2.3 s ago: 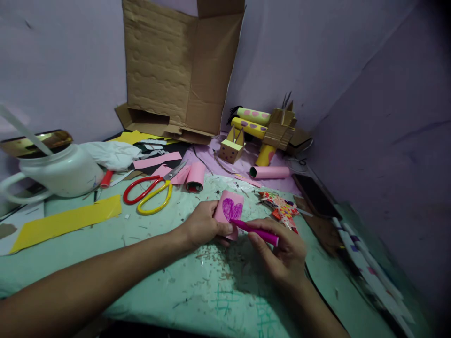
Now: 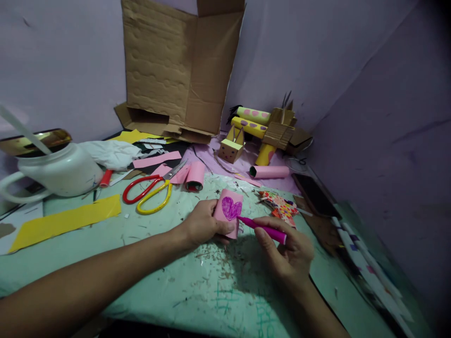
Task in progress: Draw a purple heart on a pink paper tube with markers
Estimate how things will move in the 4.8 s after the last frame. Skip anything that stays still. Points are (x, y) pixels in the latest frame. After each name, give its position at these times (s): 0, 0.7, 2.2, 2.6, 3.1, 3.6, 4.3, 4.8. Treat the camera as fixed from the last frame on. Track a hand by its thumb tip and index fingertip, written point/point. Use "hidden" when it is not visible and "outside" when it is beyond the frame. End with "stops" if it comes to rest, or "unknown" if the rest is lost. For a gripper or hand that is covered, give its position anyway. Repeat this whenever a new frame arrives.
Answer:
right hand: (259, 228)/(255, 225) (250, 231)/(244, 225) (256, 229)/(253, 226) (252, 231)/(247, 227) (255, 225)/(251, 221) (251, 230)/(246, 224) (252, 226)/(249, 219) (255, 225)/(250, 219)

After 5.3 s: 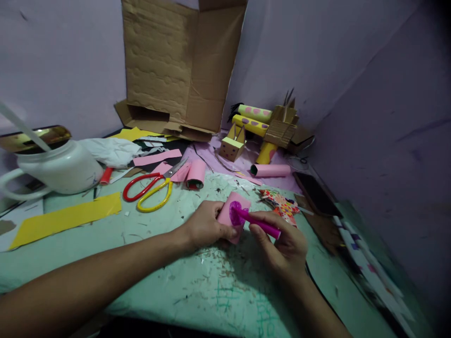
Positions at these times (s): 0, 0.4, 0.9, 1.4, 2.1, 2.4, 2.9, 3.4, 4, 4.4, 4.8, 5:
purple marker: (259, 223) (261, 227) (263, 226) (264, 224) (270, 223) (265, 222) (265, 223) (261, 231) (266, 224) stops
right hand: (252, 226)/(248, 218) (255, 227)/(250, 221) (256, 227)/(252, 221) (256, 226)/(252, 219) (264, 224)/(260, 218) (260, 224)/(255, 217) (260, 225)/(255, 220) (258, 231)/(252, 227) (260, 225)/(257, 220) stops

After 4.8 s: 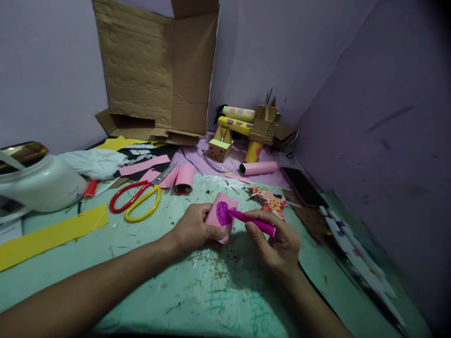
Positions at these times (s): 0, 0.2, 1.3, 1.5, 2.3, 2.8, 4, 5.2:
right hand: (247, 224)/(244, 218) (247, 222)/(244, 217) (244, 224)/(239, 217) (244, 223)/(240, 216) (254, 219)/(251, 213) (253, 217)/(250, 212) (249, 220)/(246, 215) (254, 217)/(250, 212)

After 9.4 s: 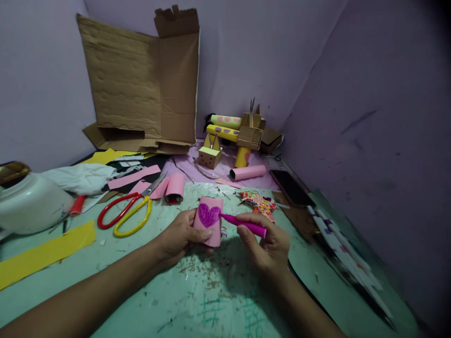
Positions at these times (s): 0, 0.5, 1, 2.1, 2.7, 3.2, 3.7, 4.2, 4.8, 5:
purple marker: (244, 224) (240, 232) (242, 230) (238, 233) (237, 233) (235, 234) (236, 236) (234, 236) (238, 231) (234, 233)
left hand: (220, 234)/(216, 222) (219, 235)/(215, 223) (219, 235)/(216, 223) (221, 236)/(215, 223) (221, 235)/(214, 223) (222, 239)/(216, 227) (222, 244)/(218, 233) (222, 244)/(218, 233) (225, 246)/(222, 236) (223, 247)/(220, 238)
right hand: (241, 225)/(237, 221) (236, 231)/(232, 226) (238, 230)/(233, 226) (233, 234)/(229, 228) (232, 234)/(228, 229) (229, 236)/(224, 230) (231, 238)/(225, 234) (232, 238)/(225, 235) (233, 233)/(226, 226) (230, 235)/(223, 228)

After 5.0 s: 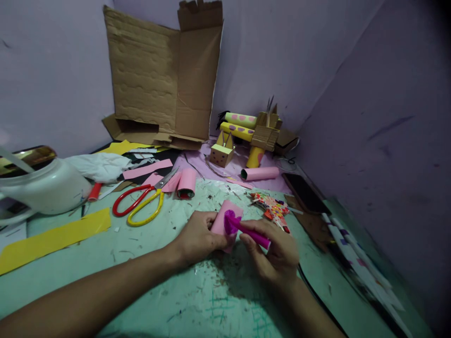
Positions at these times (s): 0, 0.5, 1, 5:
pink paper tube with purple heart: (226, 224) (227, 223) (225, 223) (219, 207)
purple marker: (249, 233) (252, 242) (254, 231) (269, 201)
left hand: (235, 246)/(232, 236) (234, 247)/(232, 234) (234, 245)/(231, 232) (231, 214)/(225, 209)
right hand: (244, 234)/(238, 227) (247, 241)/(240, 240) (247, 233)/(243, 227) (292, 203)/(264, 196)

